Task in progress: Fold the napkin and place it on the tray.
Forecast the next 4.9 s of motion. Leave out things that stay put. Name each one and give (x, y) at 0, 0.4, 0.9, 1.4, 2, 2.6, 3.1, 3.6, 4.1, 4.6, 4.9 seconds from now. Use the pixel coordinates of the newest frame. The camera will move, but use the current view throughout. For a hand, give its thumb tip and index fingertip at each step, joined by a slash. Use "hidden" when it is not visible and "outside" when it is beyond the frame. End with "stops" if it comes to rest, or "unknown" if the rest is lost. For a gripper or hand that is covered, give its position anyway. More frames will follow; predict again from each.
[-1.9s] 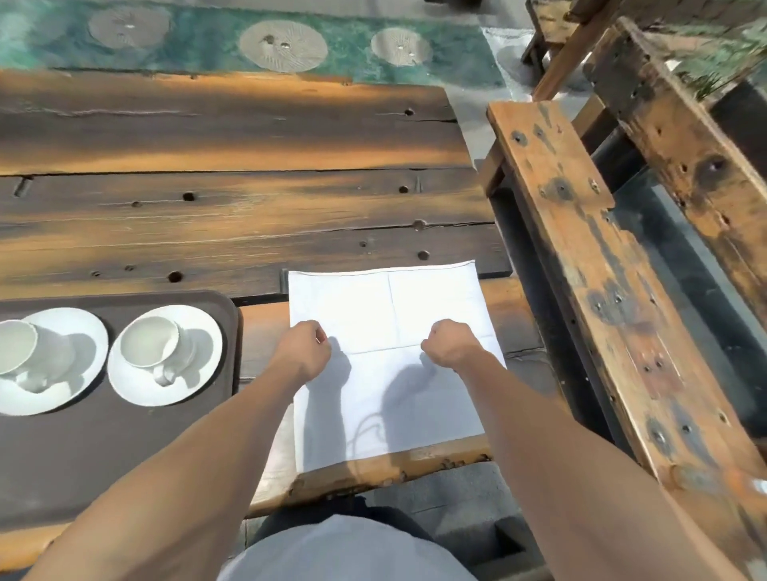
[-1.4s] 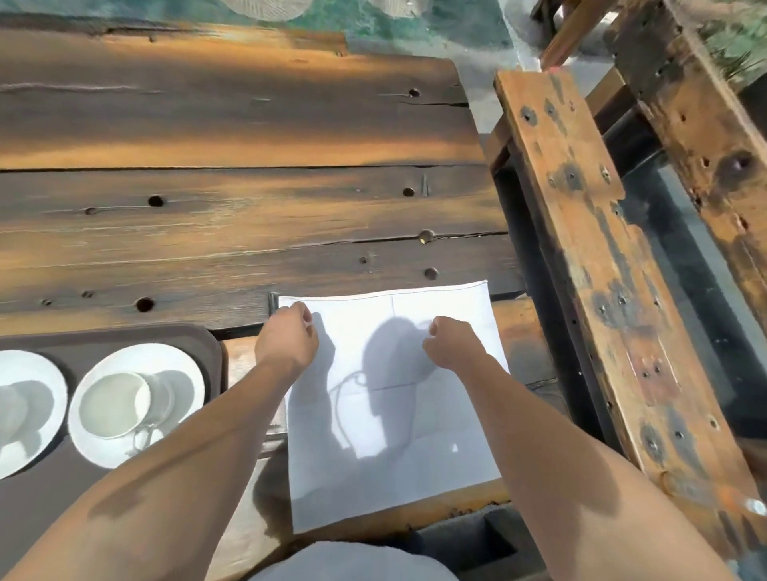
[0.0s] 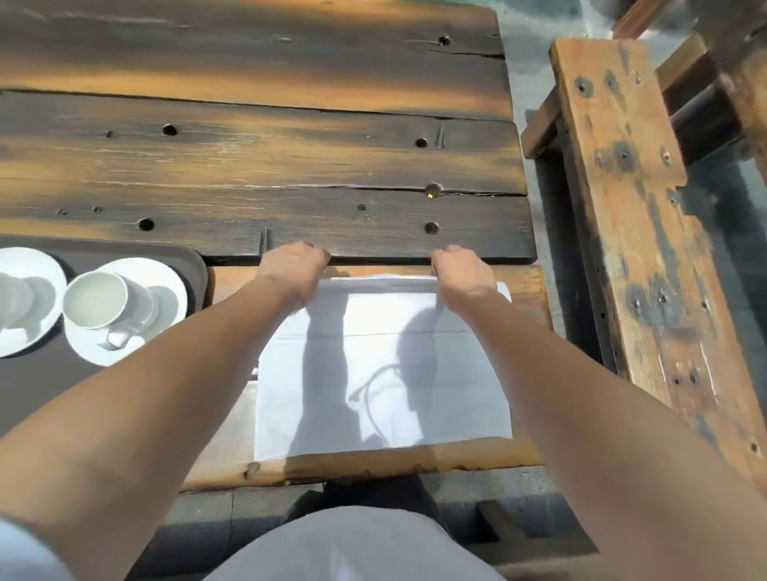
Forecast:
white cloth napkin: (383, 362) (374, 404) (369, 418) (372, 404) (377, 396) (378, 397) (378, 394) (378, 394) (380, 394) (359, 400) (325, 405)
left hand: (297, 281)/(315, 271) (270, 338)/(288, 332) (267, 415)/(284, 412) (270, 451)/(288, 446) (283, 464)/(289, 442) (332, 412)/(311, 394) (348, 388)/(334, 344) (342, 387)/(304, 336) (301, 377)/(250, 353) (282, 398)/(240, 401) (261, 404)/(240, 401)
right hand: (458, 282)/(438, 267) (478, 345)/(458, 328) (489, 409)/(473, 383) (472, 441)/(462, 416) (471, 438)/(459, 425) (443, 417)/(446, 391) (378, 410)/(396, 341) (421, 402)/(441, 329) (461, 365)/(472, 349) (419, 363)/(422, 365) (362, 363)/(365, 326)

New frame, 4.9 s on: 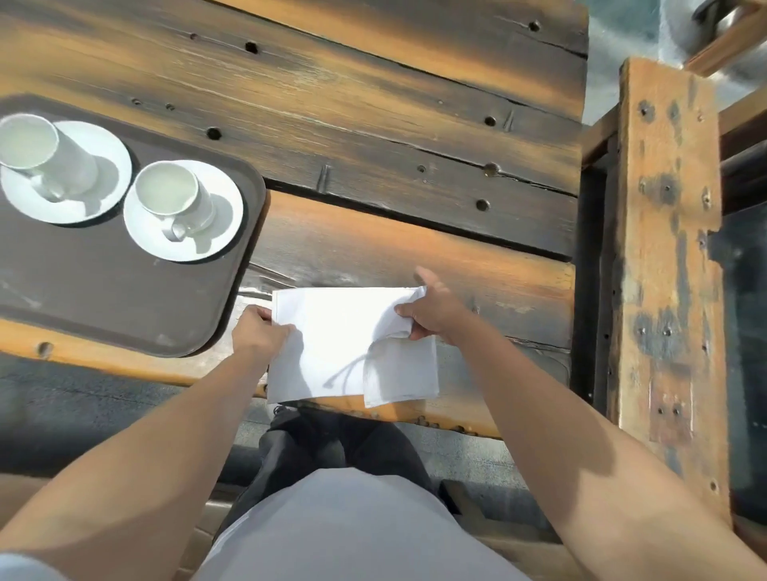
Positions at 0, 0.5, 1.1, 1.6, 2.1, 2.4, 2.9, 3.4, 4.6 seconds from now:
white cloth napkin: (351, 343) (330, 341) (328, 347) (330, 346) (323, 347) (321, 342) (325, 340) (325, 340) (337, 319)
left hand: (291, 327)/(272, 321) (331, 350)/(327, 352) (289, 386)/(295, 387) (283, 382)/(273, 396) (276, 393)/(270, 396) (281, 386)/(252, 381) (315, 349)/(301, 310) (314, 352)/(303, 312) (299, 294)/(299, 280)
right hand: (398, 310)/(405, 279) (331, 296)/(333, 301) (306, 293)/(304, 304) (293, 298)/(275, 294) (303, 310)/(290, 292) (326, 340)/(333, 292) (332, 331)/(353, 291) (333, 334)/(355, 296) (384, 294)/(382, 288)

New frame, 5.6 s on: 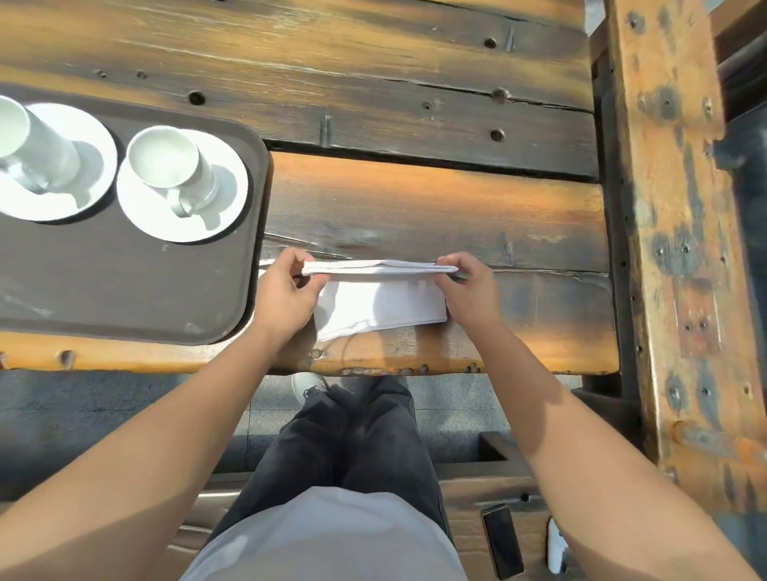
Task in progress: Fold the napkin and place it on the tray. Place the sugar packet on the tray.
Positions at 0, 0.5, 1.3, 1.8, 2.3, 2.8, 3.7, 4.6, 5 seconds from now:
white cloth napkin: (380, 295) (381, 295) (380, 297) (378, 256) (375, 260) (337, 280) (118, 302) (159, 331) (159, 331)
left hand: (324, 276)/(315, 270) (326, 265)/(322, 263) (342, 308)/(336, 282) (330, 253)/(316, 258) (320, 240)/(351, 270) (238, 274)/(274, 323) outside outside outside
right hand: (435, 274)/(433, 272) (440, 275)/(449, 243) (442, 300)/(437, 273) (453, 239)/(455, 245) (439, 248)/(435, 237) (406, 229)/(420, 265) (124, 265)/(123, 300) (138, 270)/(156, 284) outside/(5, 276)

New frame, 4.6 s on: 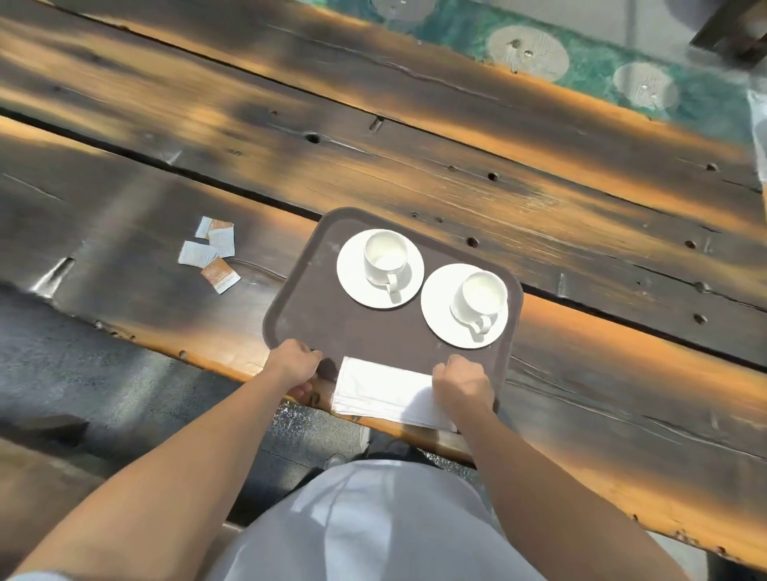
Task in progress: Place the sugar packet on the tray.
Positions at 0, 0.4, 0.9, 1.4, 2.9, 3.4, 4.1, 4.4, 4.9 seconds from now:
brown and white sugar packet: (221, 276) (221, 276) (221, 276) (221, 276) (154, 265) (144, 285) (157, 286) (164, 285) (174, 281)
left hand: (315, 351)/(311, 362) (260, 355)/(253, 365) (172, 336)/(164, 344) (143, 313)/(142, 323) (155, 264)/(174, 276) (138, 246)/(160, 268) (160, 264)/(167, 271) (170, 265)/(176, 269) (179, 261)/(190, 267)
right hand: (446, 365)/(447, 376) (361, 336)/(369, 347) (265, 302)/(276, 312) (216, 279)/(232, 285) (165, 271)/(165, 279) (152, 290)/(158, 305) (211, 263)/(211, 263) (218, 240)/(217, 244) (206, 231)/(214, 219)

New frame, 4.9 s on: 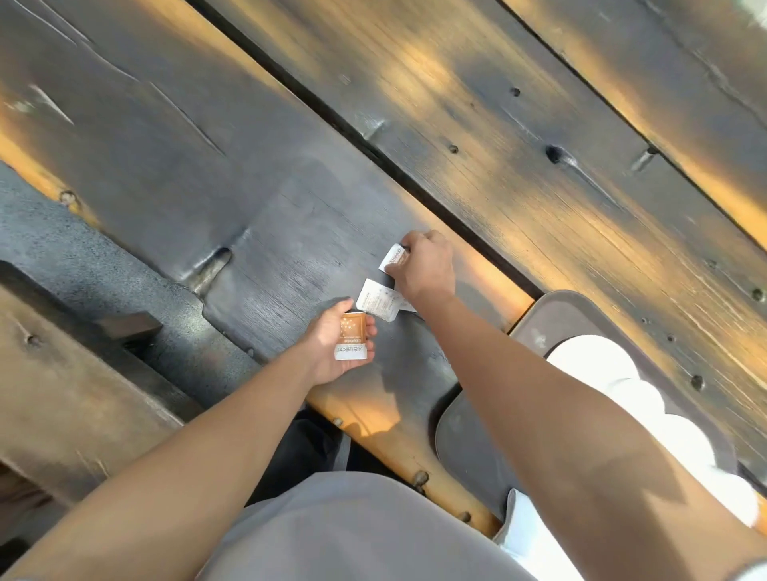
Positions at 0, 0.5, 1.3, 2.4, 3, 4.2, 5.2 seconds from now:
brown and white sugar packet: (351, 335) (346, 341) (346, 381) (341, 376) hidden hidden hidden
brown and white sugar packet: (395, 258) (399, 269) (465, 314) (352, 386) (356, 386) (323, 361) (308, 365)
brown and white sugar packet: (379, 300) (379, 300) (379, 300) (379, 300) (379, 300) (370, 302) (364, 314)
left hand: (356, 303)/(375, 325) (352, 307)/(370, 331) (351, 345)/(371, 376) (338, 327)/(376, 369) (346, 329)/(378, 371) (309, 312)/(346, 340) (295, 316)/(333, 347)
right hand: (394, 265)/(404, 247) (410, 266)/(405, 264) (458, 330)/(464, 336) (338, 418)/(340, 418) (344, 413)/(342, 420) (376, 311)/(368, 285) (371, 317)/(368, 309)

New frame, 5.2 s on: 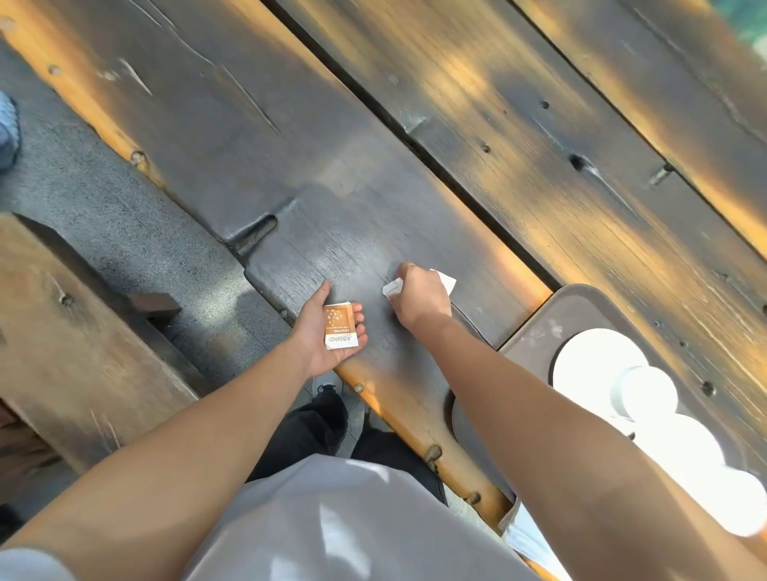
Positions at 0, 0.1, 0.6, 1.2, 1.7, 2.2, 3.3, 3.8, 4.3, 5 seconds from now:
brown and white sugar packet: (340, 325) (339, 328) (351, 338) (361, 349) (365, 343) hidden hidden hidden hidden hidden
brown and white sugar packet: (393, 287) (397, 290) (423, 304) (430, 333) (406, 335) (372, 348) (379, 333) (376, 321) (373, 322) (378, 349)
brown and white sugar packet: (445, 283) (445, 283) (445, 283) (445, 283) (445, 283) (445, 283) (445, 283) (436, 290) (433, 289) (450, 305)
left hand: (332, 279)/(364, 310) (331, 280)/(364, 311) (348, 291)/(376, 327) (365, 300)/(389, 338) (366, 292)/(401, 332) (365, 289)/(397, 336) (381, 277)/(402, 321) (376, 272)/(398, 313) (373, 274)/(396, 311) (383, 299)/(402, 338)
right hand: (400, 289)/(398, 283) (402, 292)/(399, 288) (437, 320)/(418, 311) (424, 349)/(437, 324) (406, 349)/(407, 344) (378, 363)/(391, 362) (390, 323)/(405, 364) (428, 304)/(438, 292) (438, 301)/(436, 271) (449, 308)/(440, 302)

